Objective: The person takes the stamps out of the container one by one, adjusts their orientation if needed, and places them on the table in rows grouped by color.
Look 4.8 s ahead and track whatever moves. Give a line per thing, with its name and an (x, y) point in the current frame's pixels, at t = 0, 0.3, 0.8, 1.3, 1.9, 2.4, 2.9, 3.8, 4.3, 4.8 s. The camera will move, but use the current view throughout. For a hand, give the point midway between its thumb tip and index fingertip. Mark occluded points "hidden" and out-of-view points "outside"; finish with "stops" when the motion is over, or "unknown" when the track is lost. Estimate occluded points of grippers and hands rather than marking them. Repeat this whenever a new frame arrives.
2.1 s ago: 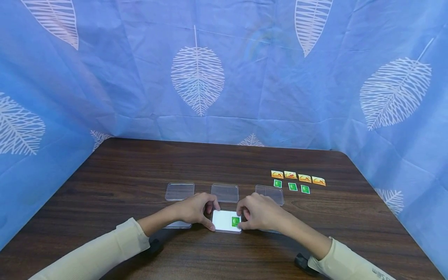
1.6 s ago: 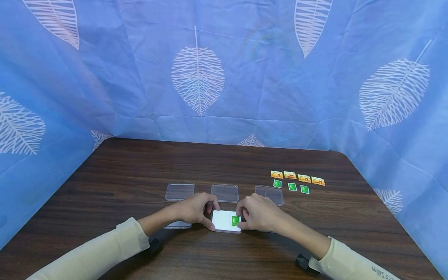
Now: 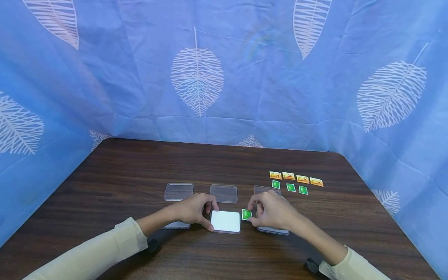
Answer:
small green stamp: (246, 215) (253, 213) (261, 206) (266, 203) (273, 200) (276, 200) (279, 199) (294, 195) (299, 193) (302, 192)
right hand: (255, 216) (261, 215) (267, 209) (273, 204) (280, 202) (283, 201) (286, 200) (301, 197) (307, 195) (310, 195)

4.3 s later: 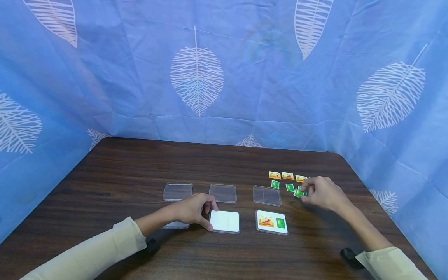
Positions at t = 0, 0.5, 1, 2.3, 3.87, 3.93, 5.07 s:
small green stamp: (299, 193) (302, 192) (304, 193) (310, 191) stops
right hand: (307, 195) (309, 195) (311, 195) (317, 194) stops

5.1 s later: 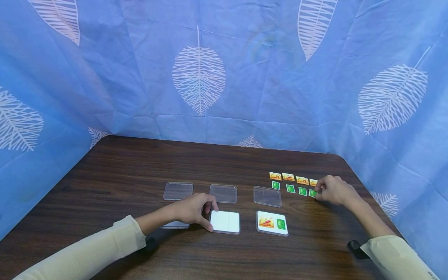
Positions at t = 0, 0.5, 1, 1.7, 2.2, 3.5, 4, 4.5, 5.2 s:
left hand: (220, 221) (220, 222) (221, 221) (220, 221) (221, 220) (257, 220) (263, 222) stops
right hand: (321, 195) (320, 195) (321, 194) (316, 194) (306, 199) (290, 204) (288, 206) (285, 207) (281, 211)

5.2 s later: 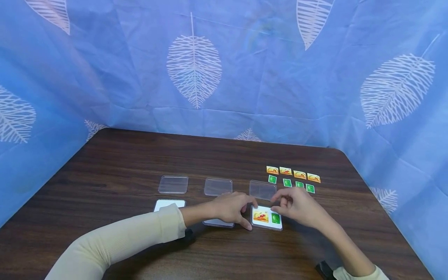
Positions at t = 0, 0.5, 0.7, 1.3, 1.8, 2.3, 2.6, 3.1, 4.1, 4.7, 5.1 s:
right hand: (277, 206) (275, 211) (273, 213) (270, 215) (270, 216) (270, 217) (270, 217) (270, 217) (270, 217) (271, 217) (274, 216)

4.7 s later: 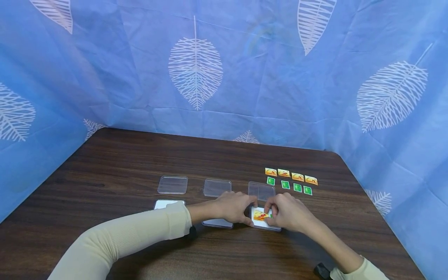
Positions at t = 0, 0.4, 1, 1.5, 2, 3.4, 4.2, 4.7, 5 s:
orange and yellow stamp: (261, 215) (264, 215) (265, 211) (267, 210) (268, 206) (277, 208) (285, 204) (292, 201) (296, 200)
right hand: (270, 218) (273, 216) (274, 214) (277, 213) (276, 209) (285, 211) (294, 206) (301, 204) (305, 202)

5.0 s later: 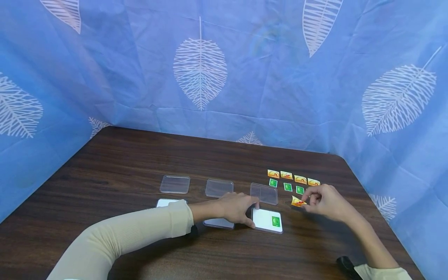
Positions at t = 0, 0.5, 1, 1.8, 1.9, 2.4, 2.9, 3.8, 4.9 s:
orange and yellow stamp: (298, 202) (302, 202) (304, 200) (308, 197) (309, 197) (312, 194) (315, 191) (321, 189) (331, 188)
right hand: (307, 205) (313, 205) (314, 204) (318, 201) (319, 201) (322, 197) (325, 196) (330, 193) (341, 192)

